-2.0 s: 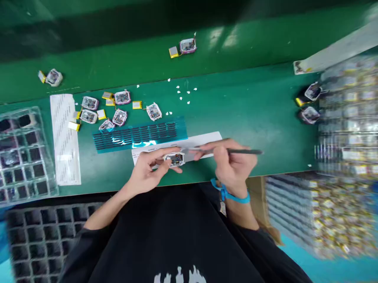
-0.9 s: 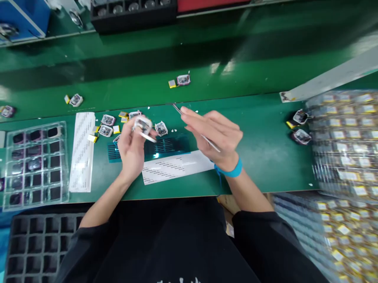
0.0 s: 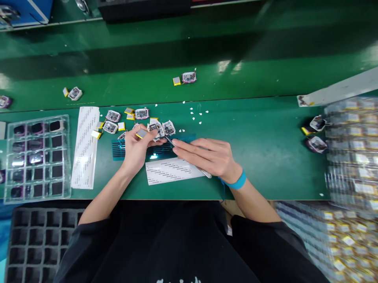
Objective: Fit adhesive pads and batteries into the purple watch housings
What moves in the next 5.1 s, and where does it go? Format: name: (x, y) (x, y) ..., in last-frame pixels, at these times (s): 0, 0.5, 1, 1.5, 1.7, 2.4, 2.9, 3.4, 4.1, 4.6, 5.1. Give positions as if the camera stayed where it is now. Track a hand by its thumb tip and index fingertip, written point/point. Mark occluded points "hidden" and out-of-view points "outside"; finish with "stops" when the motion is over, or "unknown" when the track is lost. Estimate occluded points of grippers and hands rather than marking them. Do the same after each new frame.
metal tweezers: (188, 156) (187, 160) (189, 158) (193, 151) (192, 151) hidden hidden hidden (184, 144) (185, 149) (197, 140)
purple watch housing with battery: (156, 130) (159, 134) (160, 131) (140, 88) (136, 89) (111, 94) stops
purple watch housing with battery: (189, 78) (189, 78) (189, 78) (189, 78) (189, 78) (178, 136) (171, 142) (170, 142) (166, 140) (173, 141) (179, 149)
left hand: (159, 130)/(149, 137) (164, 134)/(153, 140) (167, 131)/(156, 132) (143, 92)/(141, 90) (151, 79)/(150, 81) (183, 124)/(181, 125) (178, 132)/(175, 132) (177, 139)/(177, 136) (173, 136)/(170, 135) (176, 137)/(173, 134) (186, 142)/(183, 142)
right hand: (180, 154)/(170, 154) (179, 156)/(171, 156) (181, 155)/(167, 149) (182, 146)/(173, 143) (182, 147)/(174, 142) unknown

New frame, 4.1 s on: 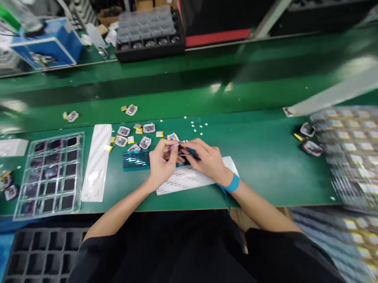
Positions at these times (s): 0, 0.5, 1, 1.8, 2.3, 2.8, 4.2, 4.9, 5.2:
metal tweezers: (190, 153) (191, 158) (202, 149) (198, 154) (198, 153) (198, 155) (229, 165) (227, 166) (232, 171)
purple watch housing with battery: (175, 149) (183, 150) (188, 155) (184, 151) (183, 151) (183, 150) (187, 178) (190, 178) (196, 173)
left hand: (180, 146)/(177, 145) (183, 146)/(180, 145) (193, 150)/(189, 152) (188, 149)/(186, 149) (187, 149)/(181, 147) (185, 149)/(180, 149) (183, 179)/(188, 178) (187, 181)/(192, 180) (194, 177)/(195, 171)
right hand: (185, 151)/(181, 148) (186, 152)/(181, 150) (193, 144)/(188, 144) (193, 147)/(185, 145) (195, 146)/(185, 144) (195, 148)/(185, 149) (227, 159)/(218, 176) (222, 164)/(215, 175) (225, 167)/(213, 172)

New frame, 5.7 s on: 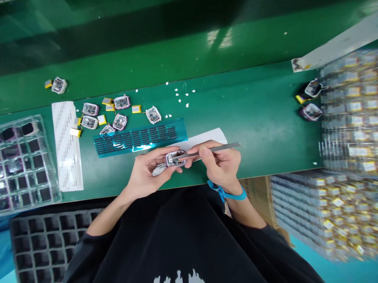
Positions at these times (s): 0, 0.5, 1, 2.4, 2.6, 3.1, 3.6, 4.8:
metal tweezers: (207, 151) (208, 155) (215, 134) (174, 131) (175, 134) (171, 140) (170, 142) (182, 140)
purple watch housing with battery: (175, 159) (176, 159) (167, 147) (142, 112) (138, 111) (133, 114) (135, 114) (114, 76)
left hand: (178, 167)/(182, 150) (175, 162)/(183, 150) (166, 145)/(169, 140) (143, 115)/(140, 120) (139, 114)/(137, 121) (139, 116)/(135, 122) (143, 115)/(138, 122) (124, 83)/(118, 74)
right hand: (199, 148)/(187, 152) (197, 151)/(186, 155) (204, 134)/(191, 133) (174, 131)/(159, 130) (173, 135)/(155, 137) (165, 141)/(149, 141) (164, 143)/(148, 142) (171, 131)/(160, 125)

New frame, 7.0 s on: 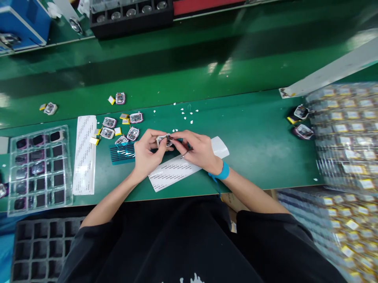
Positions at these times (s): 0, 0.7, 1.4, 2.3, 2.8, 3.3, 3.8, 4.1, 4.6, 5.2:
metal tweezers: (186, 152) (191, 149) (191, 135) (184, 150) (189, 141) (226, 152) (212, 158) (207, 154) (207, 153) (226, 159)
purple watch housing with battery: (165, 141) (169, 144) (169, 146) (168, 143) (170, 146) (171, 175) (171, 178) (170, 175) (170, 174) (173, 171)
left hand: (168, 139)/(165, 137) (175, 141)/(174, 138) (175, 143)/(174, 139) (173, 141)/(168, 138) (175, 143)/(169, 141) (177, 183)/(183, 183) (174, 178)/(179, 178) (173, 173)/(178, 170) (175, 172)/(178, 170) (180, 175)/(180, 164)
right hand: (173, 141)/(169, 137) (179, 138)/(172, 136) (191, 127)/(180, 116) (177, 141)/(168, 135) (170, 140)/(171, 140) (227, 146)/(201, 151) (202, 153)/(193, 162) (198, 151)/(193, 162) (198, 152)/(195, 167) (214, 155)/(195, 161)

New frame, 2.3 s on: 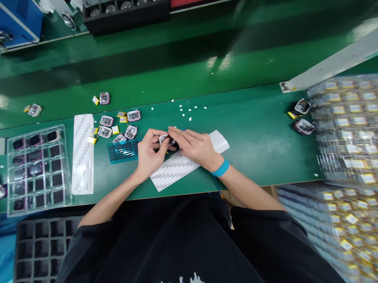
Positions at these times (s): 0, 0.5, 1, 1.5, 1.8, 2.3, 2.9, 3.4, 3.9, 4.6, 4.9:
metal tweezers: (183, 148) (187, 138) (225, 149) (211, 155) (206, 151) (206, 150) (225, 156) (213, 170) (209, 171) (210, 173) (228, 156)
purple watch housing with battery: (167, 141) (169, 144) (170, 173) (170, 176) (169, 173) (168, 172) (171, 169) (176, 176) (175, 180) (175, 175) (170, 164)
left hand: (171, 139)/(166, 136) (173, 140)/(167, 139) (176, 181)/(182, 181) (173, 176)/(178, 176) (172, 171)/(176, 168) (173, 170)/(176, 168) (178, 173)/(179, 162) (184, 185)/(188, 167) (183, 189)/(187, 172) (180, 180)/(186, 166) (169, 162)/(174, 155)
right hand: (176, 139)/(166, 133) (168, 137)/(170, 138) (226, 143)/(200, 148) (201, 151)/(192, 160) (196, 148)/(192, 160) (197, 149)/(194, 164) (212, 152)/(194, 159) (198, 168)/(183, 178) (193, 170)/(182, 185) (190, 174)/(179, 180) (206, 157)/(191, 153)

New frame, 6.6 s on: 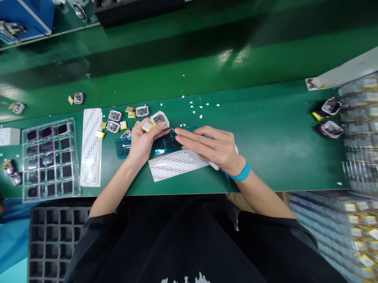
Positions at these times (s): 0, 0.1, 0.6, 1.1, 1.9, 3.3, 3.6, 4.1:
purple watch housing with battery: (160, 120) (156, 121) (159, 124) (161, 125) (166, 123) (135, 75) stops
purple watch housing with battery: (142, 112) (142, 112) (142, 112) (142, 112) (142, 112) (180, 138) (174, 138) (172, 140)
left hand: (165, 122)/(160, 124) (163, 123)/(158, 125) (166, 126)/(157, 133) (171, 127)/(160, 134) (175, 126)/(166, 128) (184, 140)/(182, 135) (179, 135)/(173, 134) (175, 138)/(175, 135)
right hand: (183, 144)/(170, 142) (182, 145)/(168, 144) (182, 145)/(170, 143) (180, 146)/(172, 143) (183, 145)/(174, 138) (185, 139)/(183, 131) (184, 139)/(183, 139) (182, 140)/(178, 140)

